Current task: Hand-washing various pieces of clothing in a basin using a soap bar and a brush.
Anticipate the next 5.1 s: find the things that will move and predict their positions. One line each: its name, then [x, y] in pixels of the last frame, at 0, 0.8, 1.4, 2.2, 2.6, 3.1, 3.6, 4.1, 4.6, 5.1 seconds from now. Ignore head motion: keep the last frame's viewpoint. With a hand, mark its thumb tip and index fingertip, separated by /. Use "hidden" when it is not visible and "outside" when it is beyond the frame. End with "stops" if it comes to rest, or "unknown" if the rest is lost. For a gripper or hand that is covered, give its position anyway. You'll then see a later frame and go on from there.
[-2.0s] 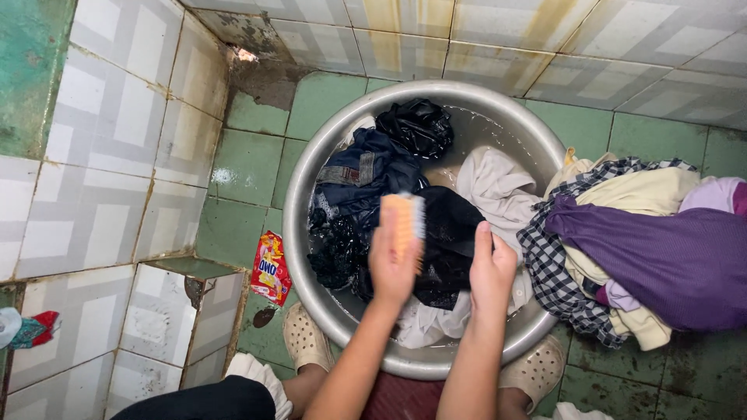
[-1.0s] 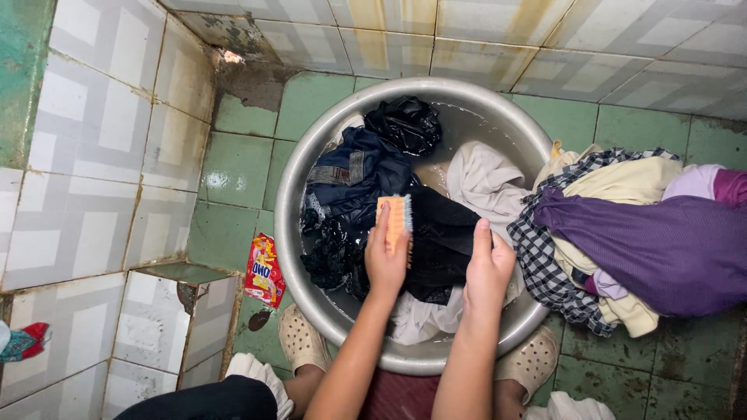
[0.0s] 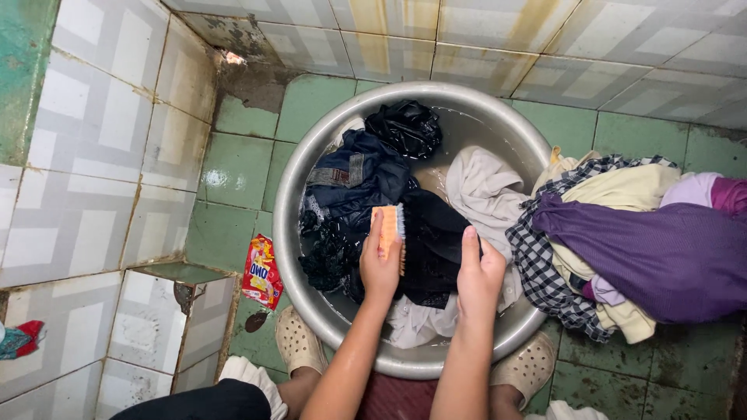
orange scrub brush: [389, 233] [430, 243] [388, 230] [400, 233] [375, 219] [375, 227] [419, 240] [435, 241] [437, 246] [451, 253]
large black ribbed garment: [431, 247] [411, 237] [424, 253] [437, 246] [422, 243] [412, 248] [420, 241] [419, 236] [412, 238] [420, 241]
left hand: [402, 243]/[385, 214] [434, 256]/[421, 225] [400, 238]/[388, 212] [409, 243]/[390, 215] [386, 221]/[370, 199] [389, 231]/[376, 206] [426, 252]/[414, 221] [439, 258]/[428, 225] [445, 261]/[435, 231] [451, 269]/[447, 238]
right hand: [466, 229]/[449, 229] [458, 232]/[444, 247] [459, 233]/[443, 242] [473, 225]/[455, 226] [466, 224]/[452, 238] [446, 234]/[436, 254] [456, 231]/[443, 243] [487, 233]/[463, 235] [471, 234]/[458, 243] [485, 232]/[470, 248]

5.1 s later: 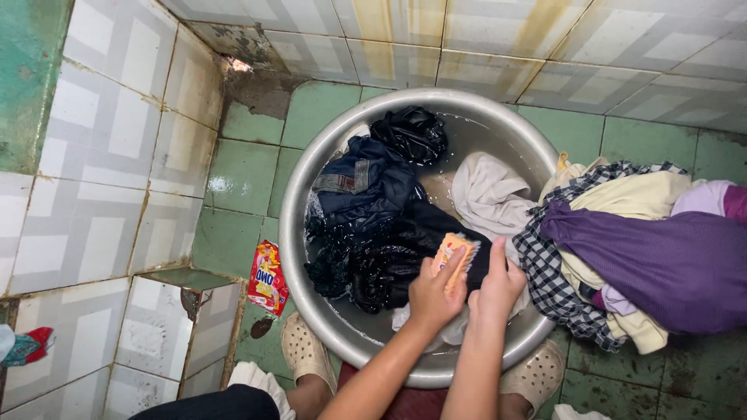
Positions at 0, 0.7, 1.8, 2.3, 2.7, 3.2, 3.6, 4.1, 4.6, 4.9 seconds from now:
orange scrub brush: [454, 259] [374, 236] [397, 243] [435, 251] [408, 239] [428, 240] [359, 230] [359, 230] [354, 233] [409, 236]
large black ribbed garment: [423, 247] [425, 260] [437, 258] [428, 241] [445, 255] [410, 239] [426, 261] [420, 256] [412, 259] [430, 260]
left hand: [454, 275]/[449, 244] [385, 244]/[381, 221] [412, 260]/[411, 239] [438, 271]/[436, 245] [411, 255]/[403, 229] [422, 256]/[412, 230] [376, 238]/[361, 215] [377, 239]/[363, 217] [368, 239]/[352, 217] [412, 249]/[402, 221]
right hand: [488, 239]/[473, 254] [483, 253]/[469, 276] [482, 248]/[462, 265] [485, 239]/[467, 260] [485, 247]/[474, 256] [448, 246]/[449, 261] [472, 251]/[473, 271] [462, 250]/[467, 266] [441, 258]/[445, 253] [446, 251]/[449, 248]

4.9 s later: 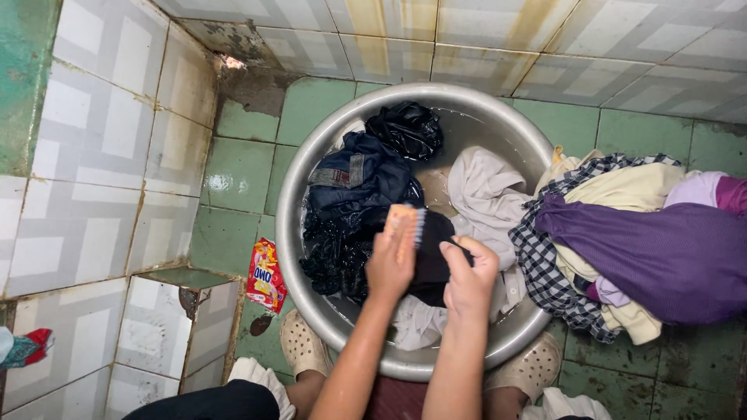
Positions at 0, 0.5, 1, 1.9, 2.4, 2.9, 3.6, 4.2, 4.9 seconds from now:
orange scrub brush: [405, 231] [417, 240] [341, 232] [359, 227] [359, 229] [366, 233] [458, 262] [415, 247] [373, 233]
large black ribbed garment: [426, 254] [398, 247] [435, 229] [435, 229] [433, 225] [429, 234] [427, 227] [431, 229] [425, 233]
left hand: [408, 244]/[398, 217] [420, 255]/[409, 223] [345, 231]/[324, 215] [366, 232]/[343, 208] [379, 237]/[363, 213] [385, 243]/[372, 219] [452, 275]/[451, 250] [422, 261]/[415, 236] [390, 243]/[382, 219]
right hand: [442, 245]/[445, 242] [431, 242]/[435, 251] [454, 229]/[466, 226] [453, 219]/[488, 203] [431, 241]/[444, 238] [463, 238]/[455, 233] [465, 238]/[450, 240] [458, 240]/[442, 242] [457, 234]/[441, 241]

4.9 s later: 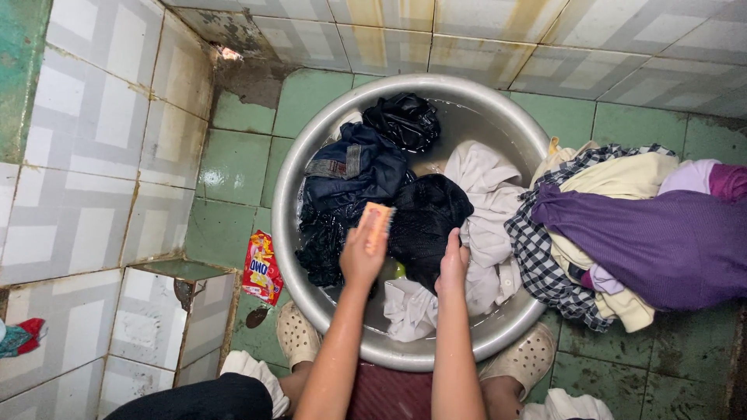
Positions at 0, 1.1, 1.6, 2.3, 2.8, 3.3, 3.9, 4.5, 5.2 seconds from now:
orange scrub brush: [373, 228] [364, 230] [367, 235] [354, 218] [328, 215] [342, 220] [347, 212] [361, 198] [423, 177]
large black ribbed garment: [426, 228] [444, 236] [422, 242] [411, 251] [405, 257] [406, 258] [402, 257] [408, 257] [410, 258]
left hand: [391, 238]/[383, 213] [380, 234]/[363, 212] [377, 237]/[369, 213] [363, 225]/[343, 193] [356, 224]/[334, 203] [367, 229]/[351, 207] [364, 224]/[351, 200] [382, 218]/[362, 188] [393, 228]/[371, 207]
right hand: [458, 230]/[441, 236] [479, 221]/[460, 219] [466, 244]/[452, 240] [424, 225]/[441, 226] [458, 231]/[439, 238] [467, 241]/[450, 234] [464, 237]/[445, 235] [458, 233]/[442, 232] [453, 227]/[434, 222]

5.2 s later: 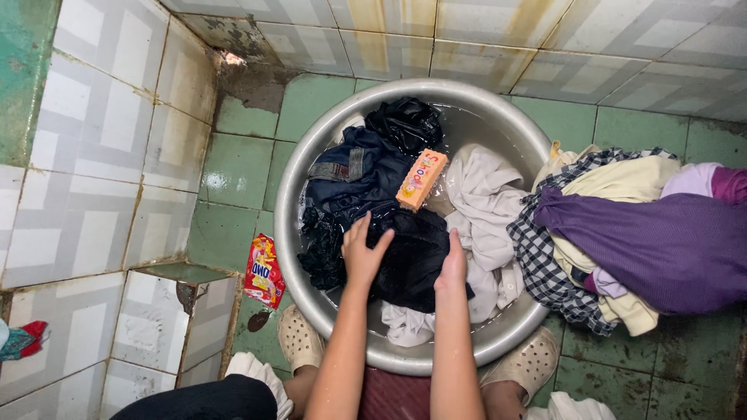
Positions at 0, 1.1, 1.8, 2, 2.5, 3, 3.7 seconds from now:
large black ribbed garment: [411, 259] [428, 247] [390, 261] [370, 254] [380, 244] [411, 238] [469, 222]
left hand: [394, 230]/[371, 209] [427, 259]/[421, 268] [393, 270]/[402, 230] [382, 255]/[380, 229] [376, 237]/[370, 221] [432, 256]/[414, 238] [448, 208]/[459, 195]
right hand: [454, 228]/[435, 224] [442, 234]/[425, 242] [365, 298]/[392, 273] [409, 260]/[426, 201] [454, 232]/[416, 204] [452, 237]/[436, 241] [465, 257]/[505, 218]

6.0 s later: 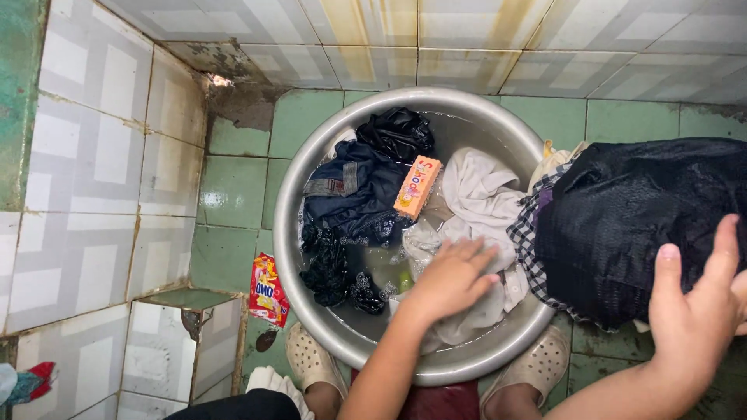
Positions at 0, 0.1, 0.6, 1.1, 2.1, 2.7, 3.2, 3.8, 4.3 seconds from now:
dark green garment: [326, 271] [326, 271] [326, 271] [326, 271] [351, 269] [411, 247] [398, 256] [328, 239] [328, 239]
small black cloth: [368, 294] [368, 294] [368, 294] [368, 294] [368, 294] [368, 294] [368, 294] [362, 284] [371, 277]
left hand: [494, 279]/[495, 247] [463, 271]/[463, 239] [422, 280]/[408, 229] [416, 280]/[403, 252] [377, 283]/[365, 252] [407, 298]/[397, 258] [366, 260]/[366, 239] [360, 298]/[362, 268] [361, 282]/[369, 264]
right hand: [656, 257]/[732, 227] [678, 251]/[740, 238] [423, 246]/[434, 213] [416, 265]/[428, 227] [404, 274]/[427, 235] [454, 225]/[442, 205] [462, 231]/[460, 233] [362, 290]/[374, 274] [373, 288]/[380, 287]

